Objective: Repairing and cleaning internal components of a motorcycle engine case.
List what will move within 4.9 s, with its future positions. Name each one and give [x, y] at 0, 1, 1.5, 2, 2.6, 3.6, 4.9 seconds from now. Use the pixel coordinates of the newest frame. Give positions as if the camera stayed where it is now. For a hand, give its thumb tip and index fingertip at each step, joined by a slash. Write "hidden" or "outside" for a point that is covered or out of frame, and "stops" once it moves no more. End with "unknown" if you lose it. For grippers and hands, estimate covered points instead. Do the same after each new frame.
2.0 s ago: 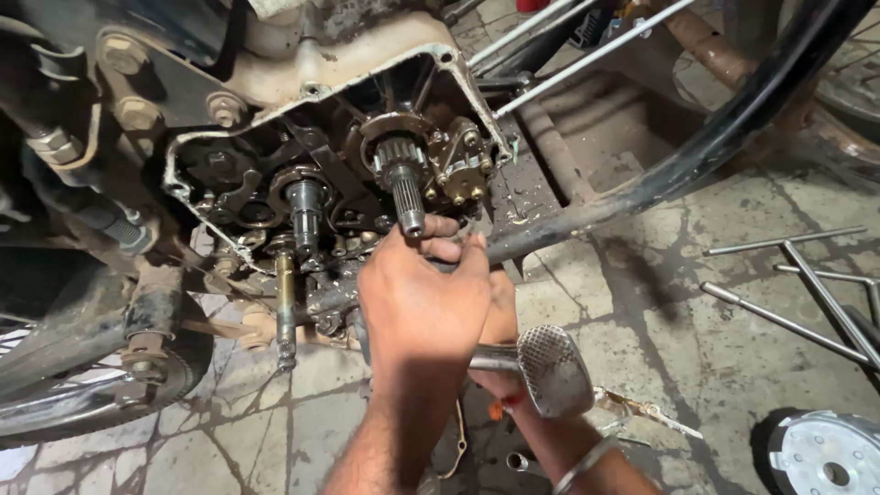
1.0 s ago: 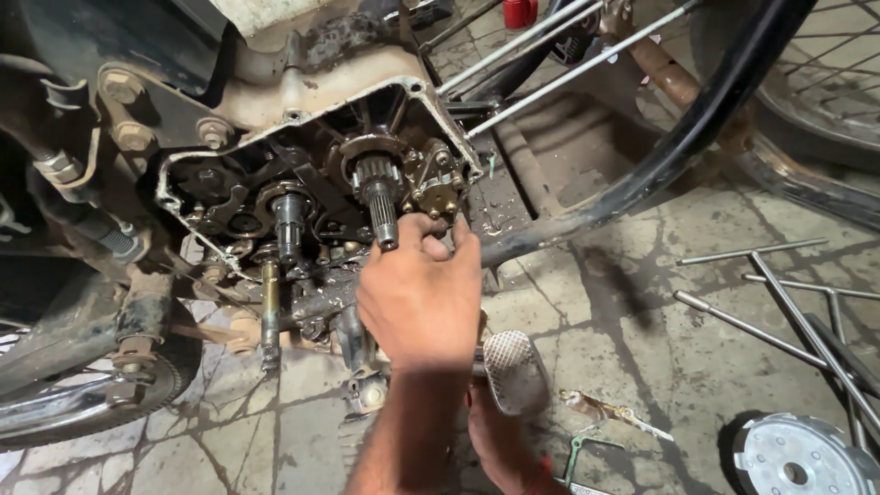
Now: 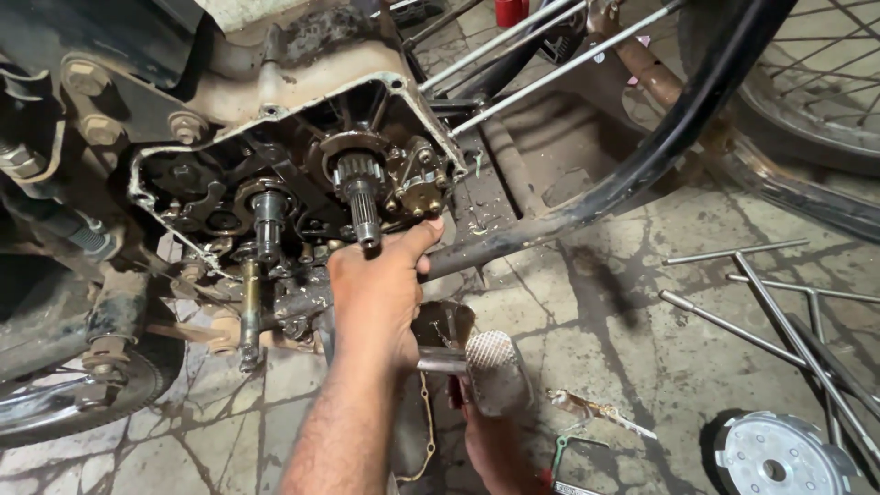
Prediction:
red-handled scraper knife: [463, 391] [454, 383] [481, 293] [472, 285] [476, 278] [472, 256] hidden
left hand: [434, 225]/[424, 242] [428, 205]/[428, 222] [309, 70]/[310, 77] [445, 187]/[447, 196] [441, 194]/[444, 206] [446, 200]/[446, 215] [456, 198]/[454, 208]
right hand: [466, 385]/[456, 392] [473, 394]/[468, 393] [488, 295]/[487, 301] [479, 325]/[468, 298] [478, 299]/[472, 285] [472, 258]/[451, 248] [475, 251]/[459, 243]

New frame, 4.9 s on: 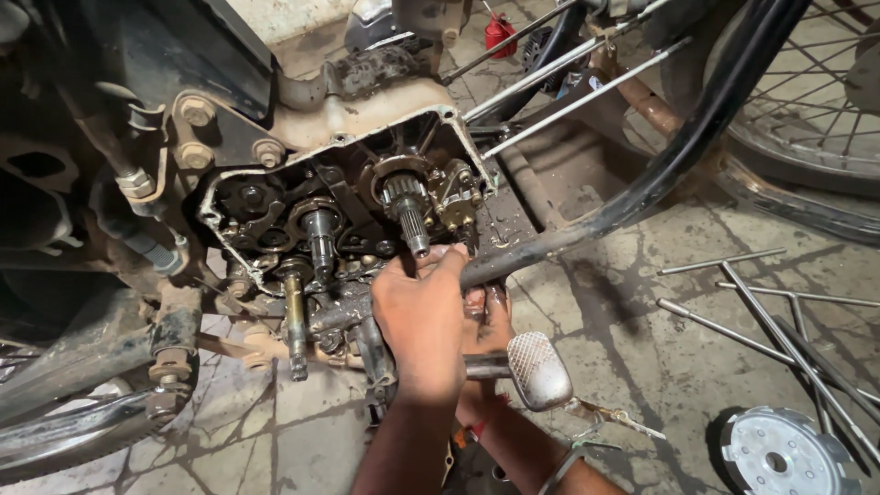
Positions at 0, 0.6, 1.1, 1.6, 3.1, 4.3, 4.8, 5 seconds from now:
red-handled scraper knife: hidden hidden hidden hidden [454, 239] [551, 377] [526, 320] [507, 326]
left hand: [456, 245]/[453, 253] [453, 259]/[440, 251] [472, 247]/[453, 250] [475, 229]/[452, 253] [459, 239]/[450, 245] [424, 290]/[413, 300] [416, 286]/[417, 277] [451, 357]/[431, 333]
right hand: [471, 290]/[454, 281] [481, 288]/[454, 289] [463, 311]/[463, 300] [488, 362]/[475, 354] [504, 380]/[495, 382] [563, 382]/[563, 387] [549, 322]/[551, 315] [514, 348]/[513, 335]

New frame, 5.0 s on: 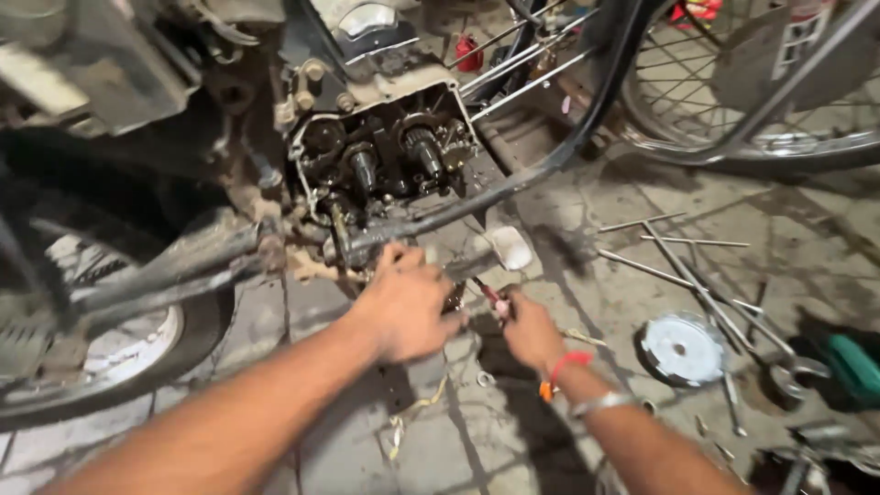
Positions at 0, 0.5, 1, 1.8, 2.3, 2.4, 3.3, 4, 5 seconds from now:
red-handled scraper knife: [494, 298] [479, 255] [488, 255] [481, 261] [492, 255] [494, 253] [474, 261] [482, 258] hidden
left hand: [451, 317]/[429, 297] [495, 400]/[468, 377] [507, 407]/[486, 378] [510, 397]/[487, 377] [508, 404]/[492, 374] [511, 401]/[502, 360] [513, 397]/[495, 382] [520, 389]/[495, 381] [524, 387]/[494, 379]
right hand: [501, 318]/[499, 307] [473, 266]/[479, 255] [486, 256]/[489, 252] [482, 262]/[478, 267] [489, 255]/[486, 263] [490, 258]/[488, 259] [470, 272]/[473, 267] [497, 283]/[484, 267] [470, 270]/[470, 261]

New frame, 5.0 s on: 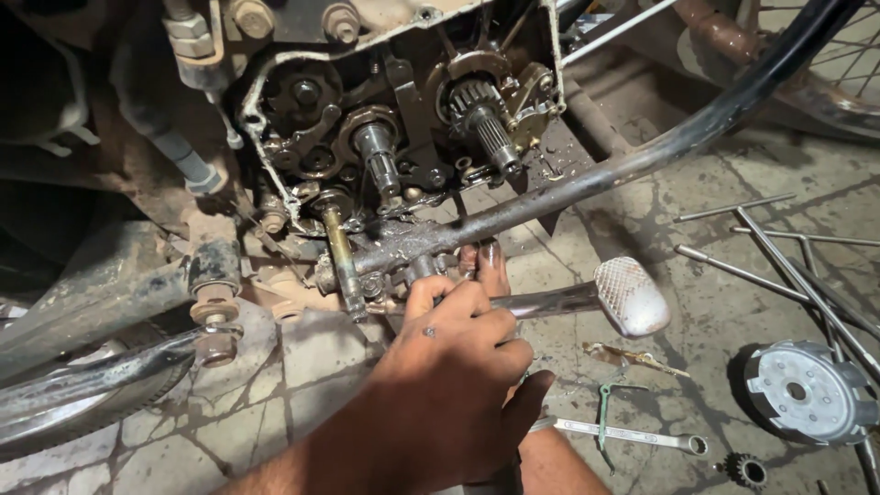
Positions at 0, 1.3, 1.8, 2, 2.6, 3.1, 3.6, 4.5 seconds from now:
red-handled scraper knife: hidden hidden hidden [641, 416] [474, 278] [471, 260] [461, 267] [455, 277]
left hand: [544, 392]/[507, 380] [530, 393]/[510, 383] [551, 419]/[535, 382] [519, 461]/[507, 370] [274, 363]/[247, 310] [215, 303]/[183, 286] [201, 281]/[168, 282] [207, 277]/[167, 278]
right hand: [479, 249]/[480, 238] [469, 258]/[470, 232] [553, 378]/[560, 354] [651, 451]/[640, 427] [492, 330]/[493, 292] [487, 308]/[491, 276] [483, 304]/[481, 283] [475, 310]/[470, 271]

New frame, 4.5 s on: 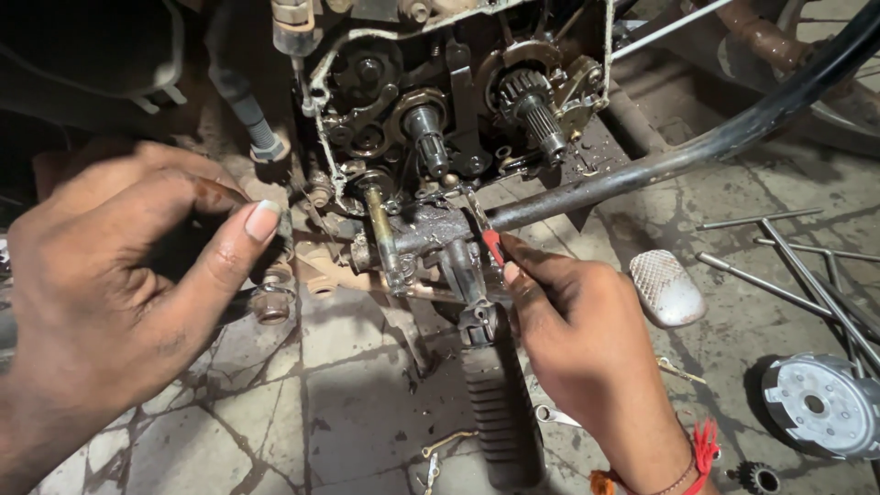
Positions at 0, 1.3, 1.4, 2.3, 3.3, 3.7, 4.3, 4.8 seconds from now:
red-handled scraper knife: [494, 246] [509, 234] [495, 240] [489, 247] [647, 388] [530, 266] [510, 211] [516, 234]
left hand: [267, 217]/[229, 215] [270, 222]/[231, 219] [271, 221]/[232, 218] [268, 225]/[226, 223] [276, 227]/[230, 217] stops
right hand: [513, 277]/[506, 243] [522, 274]/[526, 258] [507, 271]/[511, 241] [520, 294]/[525, 302] [659, 396]/[638, 378] [534, 279]/[537, 264] [520, 246]/[511, 212] [520, 235]/[516, 226]

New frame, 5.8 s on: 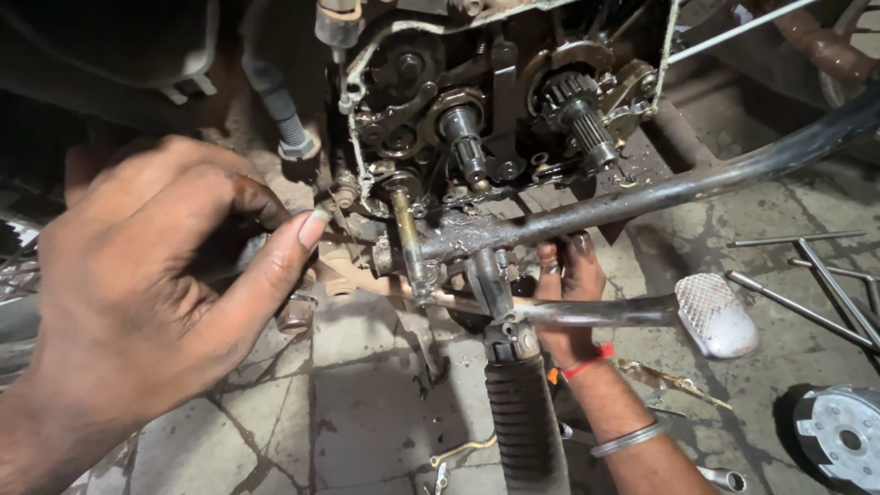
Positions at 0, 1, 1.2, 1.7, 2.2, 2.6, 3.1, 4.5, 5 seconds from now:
red-handled scraper knife: hidden hidden [382, 348] [372, 314] [386, 300] [397, 306] [397, 300] [430, 287] [433, 309]
left hand: [308, 227]/[258, 220] [304, 233]/[258, 215] [293, 222]/[252, 220] [286, 217]/[246, 221] [278, 225]/[237, 223] [282, 225]/[243, 218] [283, 223]/[246, 221] [284, 230]/[250, 233] [288, 231]/[250, 227]

